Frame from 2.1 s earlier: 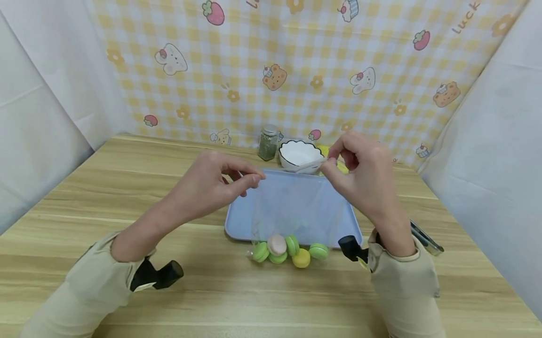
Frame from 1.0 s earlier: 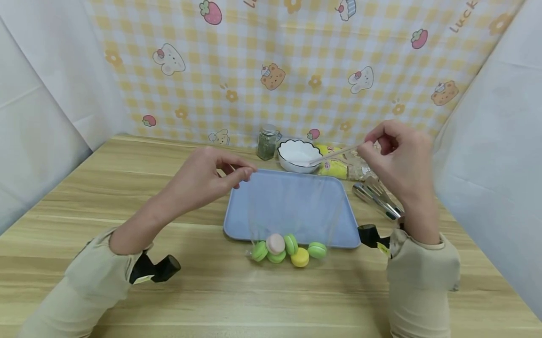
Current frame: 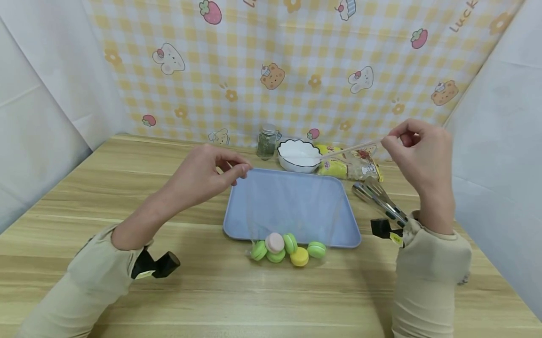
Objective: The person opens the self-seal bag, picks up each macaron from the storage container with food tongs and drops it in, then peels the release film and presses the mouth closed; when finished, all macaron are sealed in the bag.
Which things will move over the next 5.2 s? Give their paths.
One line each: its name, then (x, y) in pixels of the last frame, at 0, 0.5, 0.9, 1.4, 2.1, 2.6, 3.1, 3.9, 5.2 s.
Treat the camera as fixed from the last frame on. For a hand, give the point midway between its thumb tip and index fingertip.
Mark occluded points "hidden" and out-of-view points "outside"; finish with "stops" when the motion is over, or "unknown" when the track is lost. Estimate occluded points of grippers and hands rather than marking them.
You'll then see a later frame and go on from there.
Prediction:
thin release film strip: (353, 148) (363, 148) (373, 147) (387, 148) (411, 153) hidden hidden hidden hidden
right hand: (393, 139) (404, 139) (418, 139) (439, 140) (481, 144) (477, 163) (399, 187) (385, 170) (332, 181)

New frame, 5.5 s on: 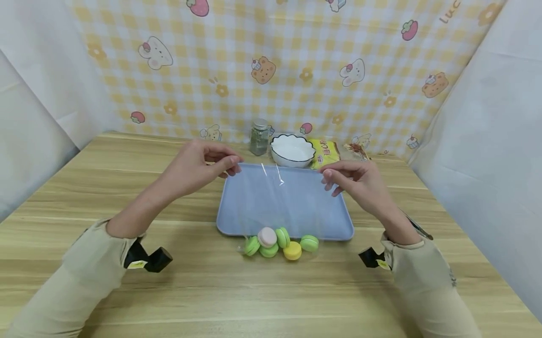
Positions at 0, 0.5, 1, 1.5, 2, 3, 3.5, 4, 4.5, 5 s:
left hand: (236, 164) (234, 164) (234, 163) (233, 171) (236, 175) stops
right hand: (322, 173) (328, 175) (332, 175) (341, 182) (345, 183) (341, 178) (338, 179) (343, 172) (340, 171) (335, 168)

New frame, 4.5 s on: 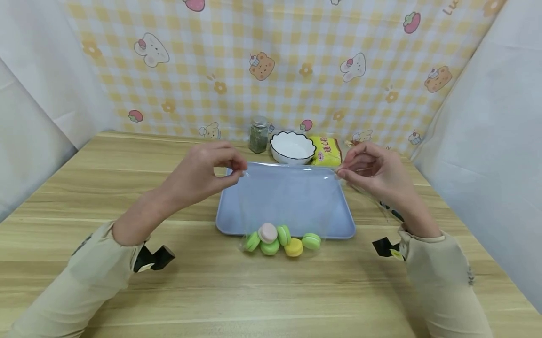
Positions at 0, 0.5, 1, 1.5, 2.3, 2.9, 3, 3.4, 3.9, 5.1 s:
clear self-seal bag of macarons: (286, 212) (284, 213) (282, 217) (280, 216) (279, 216) (267, 214) (266, 214) (259, 216) (259, 216) hidden
left hand: (238, 173) (237, 173) (237, 179) (237, 182) (235, 181) (219, 168) (220, 169) (228, 162) (217, 174) unknown
right hand: (341, 170) (336, 166) (249, 178) (253, 185) (315, 190) (334, 188) (319, 190) (300, 193) (302, 192) unknown

